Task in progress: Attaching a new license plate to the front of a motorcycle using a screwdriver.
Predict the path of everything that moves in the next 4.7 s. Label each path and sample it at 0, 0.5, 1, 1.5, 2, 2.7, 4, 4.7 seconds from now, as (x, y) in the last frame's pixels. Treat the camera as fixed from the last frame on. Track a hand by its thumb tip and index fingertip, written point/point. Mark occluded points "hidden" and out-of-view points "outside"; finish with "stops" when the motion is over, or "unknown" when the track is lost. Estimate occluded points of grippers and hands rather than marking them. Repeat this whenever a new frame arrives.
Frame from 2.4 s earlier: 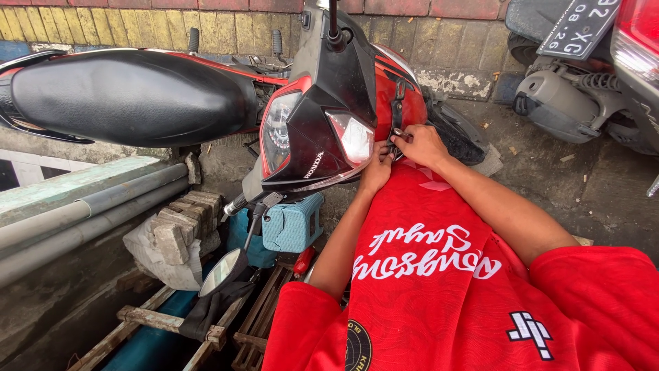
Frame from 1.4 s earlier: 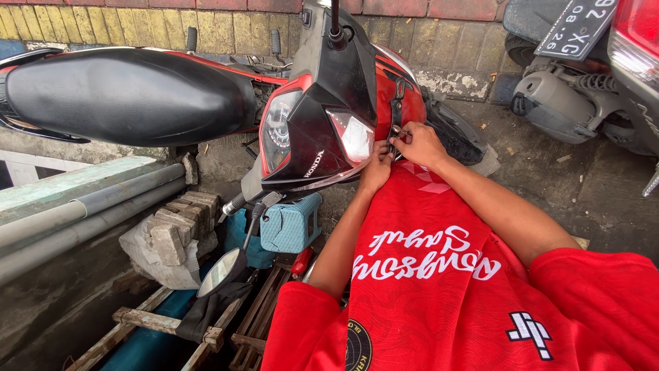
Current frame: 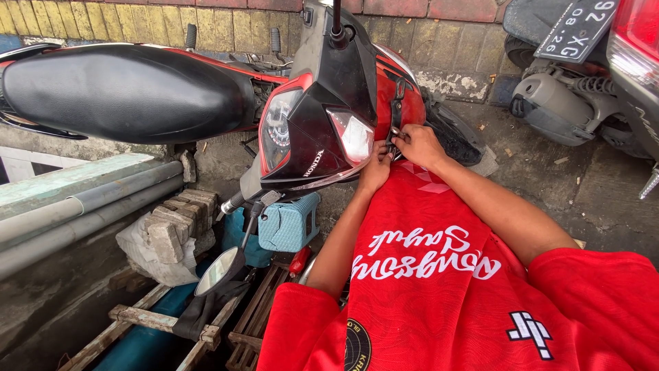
small metal wrench: (399, 133) (404, 132) (420, 127) (420, 126) (420, 127) (441, 135) (402, 113) (401, 109)
left hand: (389, 155)/(386, 143) (390, 154)/(386, 143) (388, 156)/(386, 143) (388, 155)/(386, 143) (391, 158)/(386, 148) (409, 138)/(411, 153) (390, 160)/(387, 160) (390, 160)/(388, 162)
right hand: (396, 140)/(401, 137) (402, 143)/(406, 133) (416, 135)/(422, 128) (415, 136)/(420, 129) (414, 136)/(419, 131) (430, 146)/(438, 132) (407, 119)/(405, 111) (406, 117)/(408, 112)

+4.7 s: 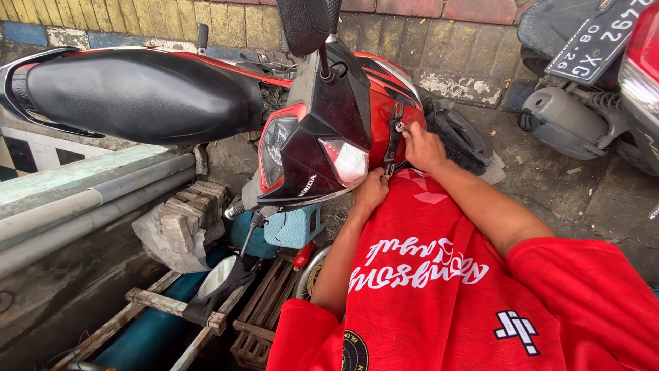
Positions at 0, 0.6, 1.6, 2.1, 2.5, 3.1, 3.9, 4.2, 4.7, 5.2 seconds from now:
small metal wrench: (402, 128) (405, 129) (394, 144) (409, 131) (404, 123) stops
right hand: (405, 136)/(408, 132) (408, 134)/(407, 134) (397, 136)/(391, 142) (411, 137)/(418, 134) (399, 131)/(404, 129) stops

